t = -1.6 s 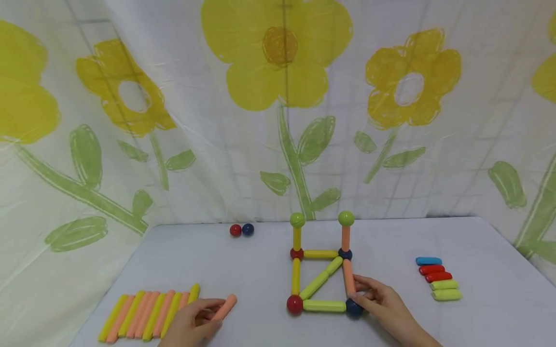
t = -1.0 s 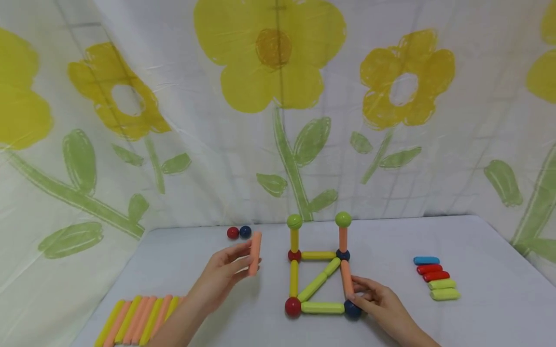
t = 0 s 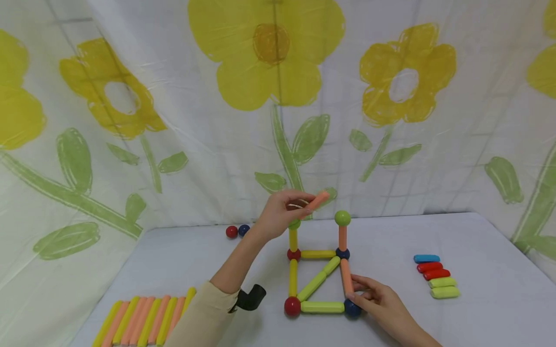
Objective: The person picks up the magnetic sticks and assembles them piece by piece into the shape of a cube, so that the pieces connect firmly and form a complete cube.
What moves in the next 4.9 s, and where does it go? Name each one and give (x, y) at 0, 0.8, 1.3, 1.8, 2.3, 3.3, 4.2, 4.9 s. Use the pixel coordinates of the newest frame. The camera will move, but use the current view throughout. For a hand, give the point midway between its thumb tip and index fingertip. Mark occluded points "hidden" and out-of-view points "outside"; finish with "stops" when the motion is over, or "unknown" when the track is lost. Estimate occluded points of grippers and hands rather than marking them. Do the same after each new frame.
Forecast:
long pink magnetic stick: (314, 204) (315, 217) (316, 220) stops
long yellow magnetic stick: (188, 303) (188, 303) (188, 303) (188, 303) (188, 303) (188, 303) (207, 310) (241, 278)
short blue magnetic stick: (427, 258) (427, 258) (427, 258) (427, 258) (427, 258) (427, 258) (423, 255) (402, 229)
left hand: (311, 206) (311, 219) (312, 220) (308, 218) (296, 214) (183, 294) (216, 304) (253, 266)
right hand: (346, 284) (346, 284) (345, 284) (345, 284) (346, 283) (422, 243) (425, 252) (404, 230)

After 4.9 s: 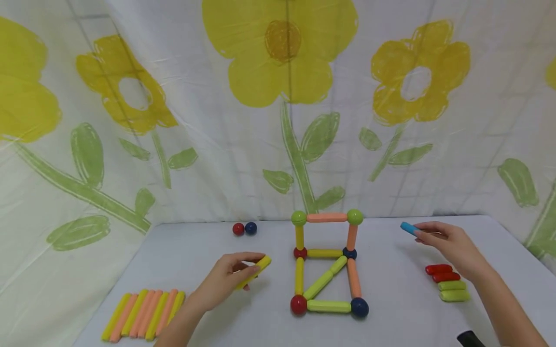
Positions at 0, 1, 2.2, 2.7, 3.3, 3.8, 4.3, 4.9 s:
long yellow magnetic stick: (254, 272) (323, 257) (319, 258) (329, 254) (320, 246) (317, 244) stops
short blue magnetic stick: (412, 229) (361, 251) (359, 256) (364, 242) (343, 236) (339, 233) stops
left hand: (260, 263) (324, 256) (321, 258) (314, 259) (293, 216) stops
right hand: (413, 231) (360, 250) (347, 256) (357, 241) (335, 237) (332, 232) (348, 226) (347, 220)

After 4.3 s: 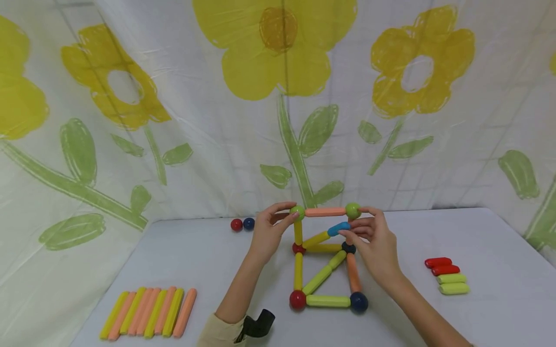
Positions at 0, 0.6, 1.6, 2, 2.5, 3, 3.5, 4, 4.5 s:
long pink magnetic stick: (325, 212) (325, 212) (325, 212) (325, 212) (331, 213) (355, 230) (359, 233) stops
long yellow magnetic stick: (316, 239) (317, 238) (318, 237) (318, 237) (320, 235) (341, 244) (345, 248) stops
short blue magnetic stick: (340, 228) (340, 226) (339, 224) (339, 223) (343, 224) (355, 250) stops
left hand: (294, 210) (295, 210) (293, 211) (285, 261) (291, 288) (282, 249) (285, 245) (249, 252) (189, 284)
right hand: (347, 222) (346, 215) (351, 214) (353, 227) (345, 249) (352, 289) stops

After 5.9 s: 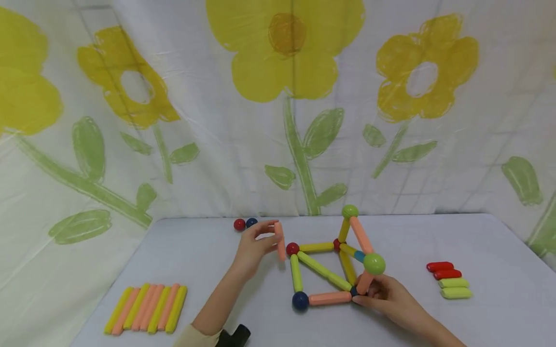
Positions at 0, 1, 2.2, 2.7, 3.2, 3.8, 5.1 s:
long pink magnetic stick: (281, 241) (291, 232) stops
long yellow magnetic stick: (175, 309) (175, 309) (177, 311) (194, 315) (218, 289) (284, 228) (321, 211)
left hand: (274, 230) (281, 223) (183, 288) (198, 304) (220, 282) (286, 226) (312, 208)
right hand: (353, 295) (352, 294) (352, 295) (353, 295) (367, 252) (347, 209) (345, 209)

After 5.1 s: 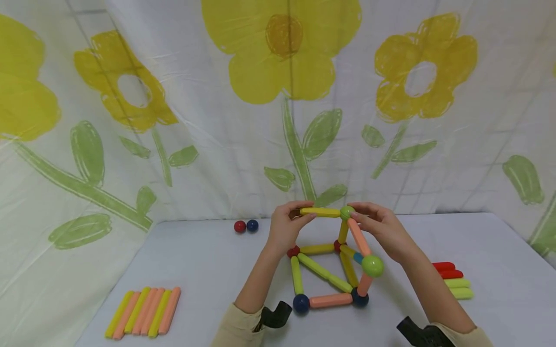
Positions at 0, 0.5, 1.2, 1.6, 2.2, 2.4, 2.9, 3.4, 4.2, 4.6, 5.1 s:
red magnetic ball: (240, 227) (240, 227) (240, 227) (238, 226) (266, 201) (284, 207) (293, 217) stops
left hand: (312, 209) (291, 205) (239, 220) (235, 225) (262, 201) (279, 207) (288, 215) (289, 214) (293, 221) (290, 219) (231, 236)
right hand: (345, 210) (346, 210) (346, 210) (346, 210) (346, 209) (347, 210) (347, 209) (347, 209) (346, 209) (347, 209) (390, 224)

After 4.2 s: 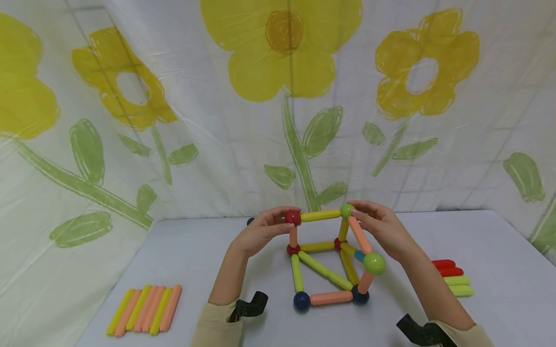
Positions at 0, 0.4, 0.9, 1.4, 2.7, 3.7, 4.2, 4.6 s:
long pink magnetic stick: (170, 308) (170, 308) (170, 308) (170, 308) (188, 313) (224, 279) (295, 247) (308, 254)
short red magnetic stick: (443, 264) (443, 264) (443, 264) (443, 264) (431, 258) (413, 230) (375, 227) (356, 240)
left hand: (293, 219) (290, 217) (231, 235) (173, 276) (199, 292) (233, 266) (299, 241) (313, 252)
right hand: (346, 207) (347, 207) (391, 222) (441, 249) (431, 256) (413, 231) (376, 220) (356, 233)

